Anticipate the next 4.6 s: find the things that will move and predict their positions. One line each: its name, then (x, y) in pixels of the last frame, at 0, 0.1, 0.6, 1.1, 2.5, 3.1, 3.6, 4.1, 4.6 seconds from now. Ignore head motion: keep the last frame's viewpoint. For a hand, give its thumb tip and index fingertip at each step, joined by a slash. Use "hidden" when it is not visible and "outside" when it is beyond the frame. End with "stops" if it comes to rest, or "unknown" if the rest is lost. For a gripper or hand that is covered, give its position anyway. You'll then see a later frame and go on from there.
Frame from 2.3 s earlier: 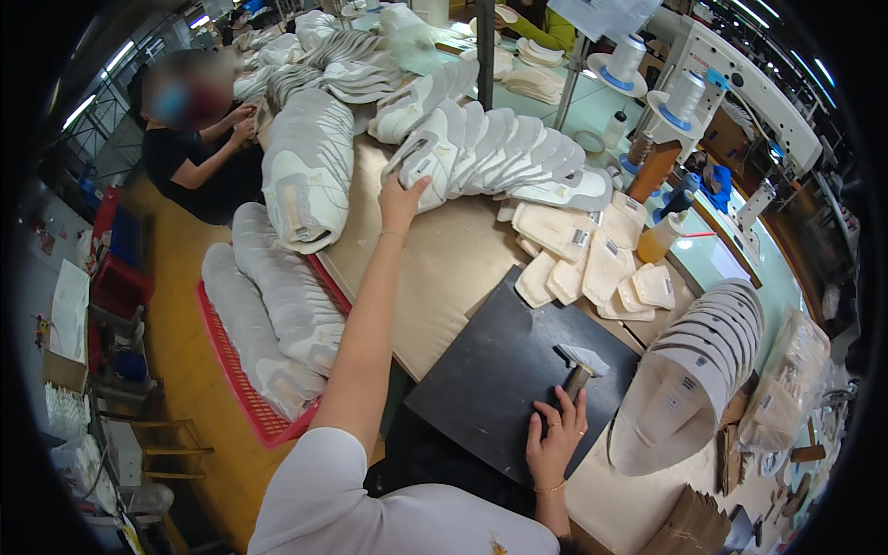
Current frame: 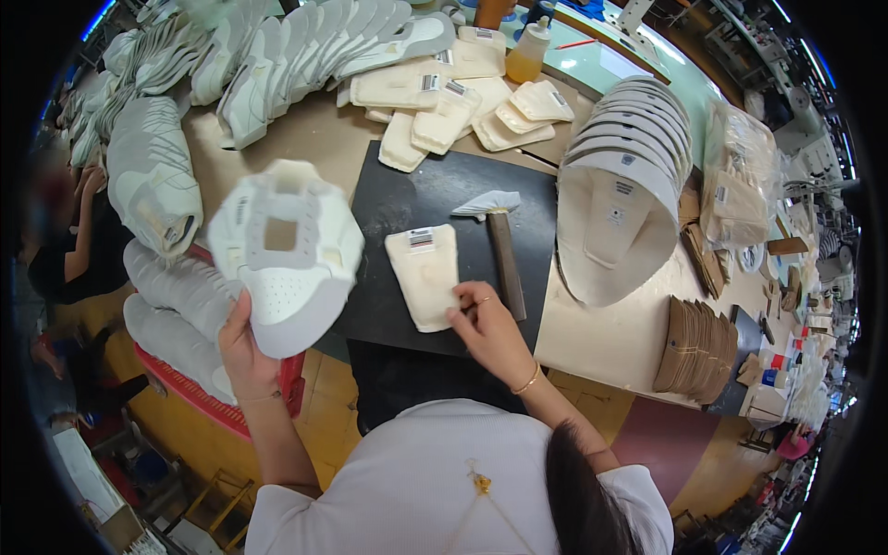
white and grey shoe upper: (286, 257) (276, 242) (375, 252) (428, 256) (428, 279) stops
hammer with white-wrapped head: (502, 250) (502, 250) (527, 228) (540, 241) stops
left hand: (241, 292)/(261, 265) (237, 297)/(252, 264) (336, 334)/(351, 281) (410, 317)/(417, 295) (403, 318)/(370, 287) (410, 318)/(373, 289) (410, 314)/(372, 288) (428, 323)/(412, 309) (430, 320)/(406, 318)
right hand: (459, 311)/(467, 289) (461, 308)/(475, 283) (523, 261)/(522, 230) (484, 293)/(504, 251) (461, 316)/(484, 303) (461, 313)/(484, 302) (464, 313)/(487, 299) (466, 322)/(455, 307) (460, 342)/(449, 319)

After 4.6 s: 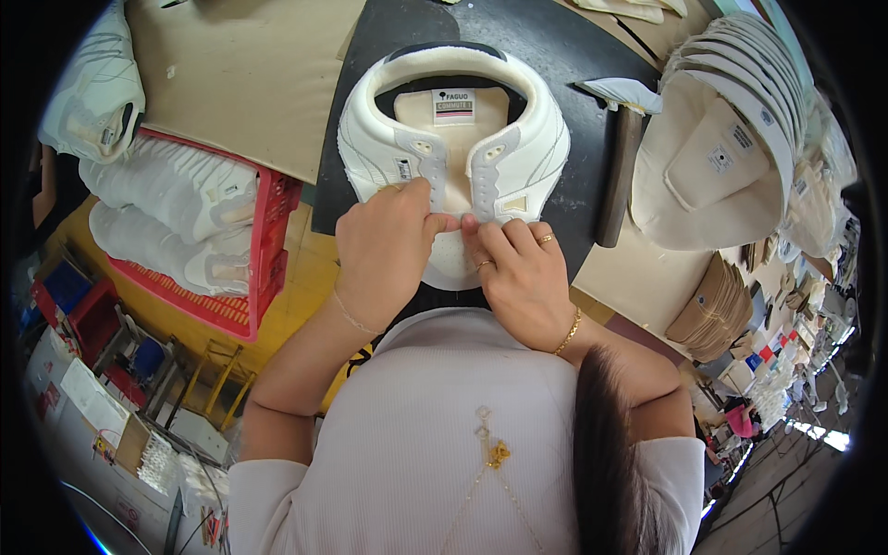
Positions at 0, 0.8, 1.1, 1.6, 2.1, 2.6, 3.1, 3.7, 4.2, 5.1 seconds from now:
white and grey shoe upper: (452, 160) (456, 164) (463, 152) (453, 155) (458, 168) (559, 138) (474, 142) (474, 138) (465, 141) (463, 137)
cream shoe tongue with label: (454, 146) (464, 150) (468, 132) (459, 132) (474, 133) (473, 130) (472, 127) (471, 126) (462, 114) (463, 132)
hammer with white-wrapped head: (622, 155) (622, 155) (622, 155) (622, 155) (622, 155) (622, 155) (634, 131) (573, 278) (541, 221) (621, 196)
left hand: (449, 219)/(416, 214) (397, 264)/(400, 251) (411, 200)/(421, 157) (414, 204)/(419, 164) (410, 202)/(451, 171) (360, 171)/(359, 118) (419, 197)/(392, 148) (415, 191)/(387, 147) (396, 192)/(367, 144) (394, 143)/(374, 90)
right hand: (486, 256)/(476, 223) (549, 214)/(547, 183) (534, 201)/(515, 165) (505, 196)/(489, 171) (529, 205)/(479, 168) (533, 278)/(553, 225) (622, 152)/(650, 117) (543, 269)/(556, 222) (544, 240)/(545, 187) (543, 132)/(571, 102)

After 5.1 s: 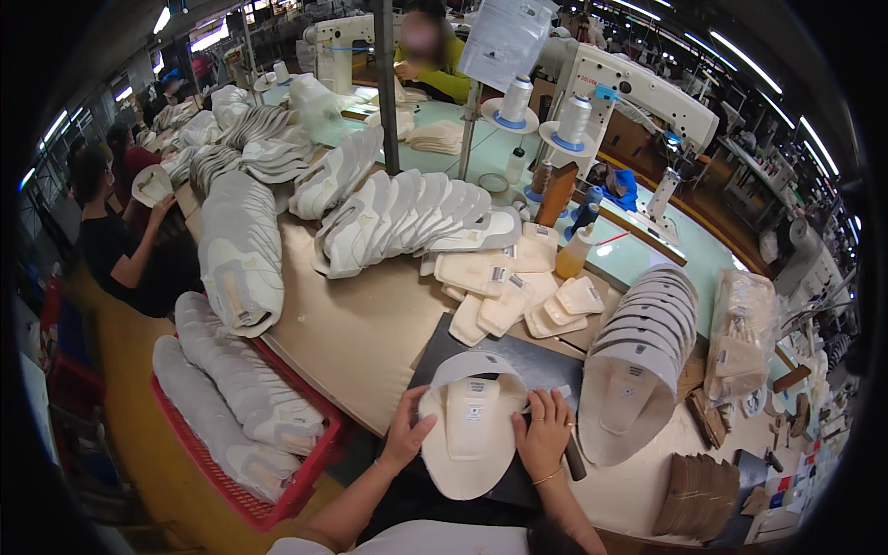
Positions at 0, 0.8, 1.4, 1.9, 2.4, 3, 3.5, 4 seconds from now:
white and grey shoe upper: (472, 420) (471, 409) (471, 409) (471, 409) (471, 409) (471, 409) (462, 423) (448, 437)
cream shoe tongue with label: (472, 418) (472, 411) (472, 411) (472, 411) (472, 411) (472, 411) (464, 417) (447, 429)
left hand: (435, 417)/(426, 388) outside/(644, 549) outside outside outside (503, 482)/(519, 451) (425, 450)/(419, 442) (412, 455)/(411, 433)
right hand: (518, 416)/(532, 395) (520, 415)/(533, 393) (523, 417)/(535, 395) (522, 417)/(534, 395) (521, 416)/(533, 397) (520, 417)/(531, 400) (524, 412)/(527, 395) (516, 435)/(520, 419)

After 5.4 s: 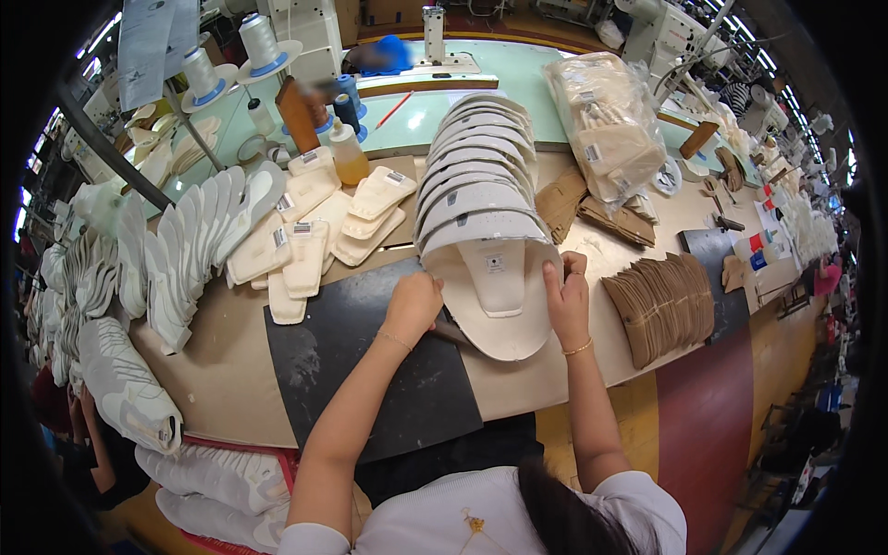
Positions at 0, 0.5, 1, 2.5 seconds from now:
white and grey shoe upper: (493, 284) (488, 277) (468, 288) hidden
cream shoe tongue with label: (495, 275) (487, 271) (474, 289) hidden
hammer with white-wrapped head: (444, 329) (446, 337) (387, 366) outside
clear plastic bag of shoe tongues: (605, 125) (605, 125) (583, 116) (227, 224)
left hand: (438, 280)/(433, 299) (443, 308)/(423, 314) (432, 362)/(415, 348) unknown
right hand: (548, 260)/(556, 257) (547, 249)/(552, 236) (629, 129)/(654, 125) (188, 106)/(145, 29)

